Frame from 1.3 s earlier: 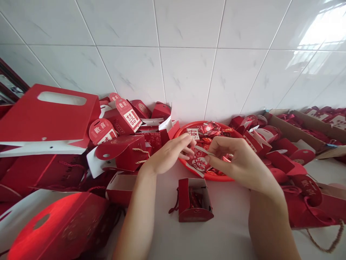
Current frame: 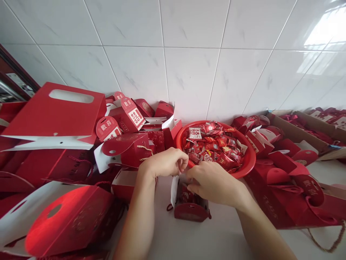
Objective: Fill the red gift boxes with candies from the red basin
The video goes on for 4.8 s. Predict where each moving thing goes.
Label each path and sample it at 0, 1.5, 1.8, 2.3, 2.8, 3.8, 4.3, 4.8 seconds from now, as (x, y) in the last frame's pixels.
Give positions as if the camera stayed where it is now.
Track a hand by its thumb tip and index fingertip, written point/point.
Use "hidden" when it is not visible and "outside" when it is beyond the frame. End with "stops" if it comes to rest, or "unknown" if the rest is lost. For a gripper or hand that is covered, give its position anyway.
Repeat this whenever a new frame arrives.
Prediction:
small red gift box with cord handles: (191, 201) (201, 228) (199, 219) (195, 212) (196, 213) stops
left hand: (174, 173)/(182, 174) (202, 216)/(193, 175) (202, 217)/(187, 170) (194, 206)/(192, 195) (190, 202)/(184, 178) (189, 203)/(192, 191) (192, 206)/(194, 206) (193, 208)/(193, 208)
right hand: (193, 183)/(194, 188) (205, 201)/(199, 185) (200, 210)/(198, 182) (201, 197)/(195, 193) (211, 192)/(210, 197) (200, 203)/(195, 196) (196, 203)/(196, 206) (195, 206)/(195, 208)

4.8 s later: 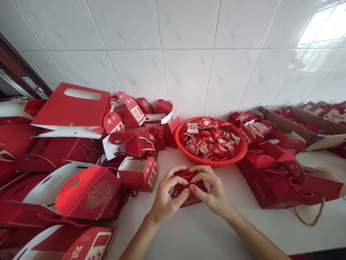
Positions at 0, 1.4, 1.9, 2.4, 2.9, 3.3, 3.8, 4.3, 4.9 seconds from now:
small red gift box with cord handles: (189, 188) (190, 189) (189, 189) (191, 190) (191, 188) (191, 188) (191, 191) (201, 192) (208, 191)
left hand: (188, 188)/(188, 188) (187, 184)/(190, 189) (187, 183)/(190, 188) (186, 181)/(188, 180) (187, 181)/(189, 183) (186, 181)/(188, 181) (181, 177)/(181, 173) (182, 187)/(184, 194) (180, 180)/(187, 185)
right hand: (190, 185)/(190, 187) (196, 187)/(191, 188) (194, 185)/(189, 185) (203, 173)/(198, 175) (199, 170)/(201, 182) (199, 173)/(209, 186) (214, 180)/(206, 176) (225, 178)/(216, 165) (228, 175)/(224, 166)

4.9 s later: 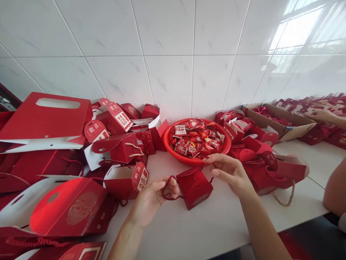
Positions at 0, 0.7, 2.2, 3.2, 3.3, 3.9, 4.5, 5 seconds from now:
small red gift box with cord handles: (194, 188) (219, 192) (236, 157) stops
red gift box with white double-happiness label: (126, 181) (126, 181) (126, 181) (131, 184) (131, 184) (184, 187) (181, 187) (179, 187)
left hand: (168, 182)/(175, 186) (214, 196)/(219, 184) (158, 202)/(165, 197) (132, 177)/(134, 170) (134, 179)/(138, 174) (177, 196)/(189, 199) (175, 187)/(173, 181) (178, 199)/(176, 166)
right hand: (211, 170)/(208, 163) (232, 174)/(226, 172) (237, 188)/(234, 186) (182, 185)/(176, 191) (182, 185)/(176, 190) (189, 175)/(198, 175) (195, 174)/(208, 175) (198, 182)/(208, 189)

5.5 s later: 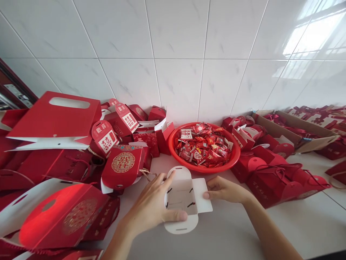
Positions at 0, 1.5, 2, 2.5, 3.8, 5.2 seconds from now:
small white and red candy packet: hidden (224, 138) (204, 149) (197, 153) (191, 159) (188, 148)
left hand: (188, 218)/(178, 170) (169, 172)/(172, 173) (179, 163)/(181, 164) (193, 156)/(193, 149) (191, 149)/(192, 147) (194, 149)/(193, 151)
right hand: (203, 197)/(207, 202) (220, 137)/(220, 135) (204, 154)/(202, 143) (199, 159)/(197, 148) (193, 152)/(195, 152) (193, 149)/(197, 152)

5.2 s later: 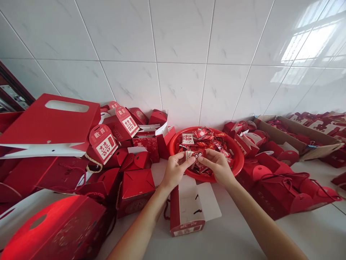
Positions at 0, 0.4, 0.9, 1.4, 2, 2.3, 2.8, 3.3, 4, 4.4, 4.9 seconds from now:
small white and red candy packet: (192, 156) (190, 158) (187, 156) (185, 155) (186, 155) (186, 155) (185, 154) (185, 155) (184, 153) (183, 153) (189, 159)
left hand: (198, 157)/(197, 158) (198, 158)/(196, 159) (194, 156)/(193, 159) (192, 156)/(190, 159) (192, 156)/(191, 157) (192, 157)/(191, 157) (192, 156)/(191, 156) (192, 156)/(191, 156) (191, 154)/(189, 155) (191, 154)/(189, 155) (196, 163)/(193, 164)
right hand: (197, 157)/(200, 159) (196, 159)/(199, 161) (216, 135)/(215, 135) (215, 133)/(213, 131) (215, 136)/(215, 139) (208, 147)/(211, 147) (212, 159)/(207, 150) (214, 140)/(214, 135) (206, 156)/(198, 145) (212, 139)/(207, 143) (211, 133)/(204, 134)

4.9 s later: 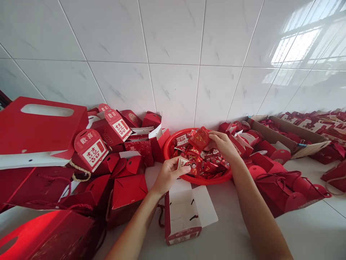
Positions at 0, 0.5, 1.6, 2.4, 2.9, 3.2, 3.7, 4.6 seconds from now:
small white and red candy packet: (183, 162) (183, 163) (182, 161) (177, 157) (177, 157) (178, 157) (178, 157) (180, 160)
yellow candy packet: hidden hidden hidden hidden hidden hidden (201, 145) (196, 159)
left hand: (191, 167)/(188, 168) (191, 168)/(189, 168) (190, 162)/(188, 165) (185, 159)/(183, 160) (186, 159)/(184, 160) (186, 158)/(184, 159) (186, 159)/(184, 160) (189, 162)/(189, 158)
right hand: (206, 135)/(199, 136) (198, 145)/(196, 145) (204, 148)/(203, 146) (215, 148)/(206, 150) (202, 158)/(199, 156) (206, 145)/(205, 152) (205, 147)/(204, 151) (203, 156)/(194, 152)

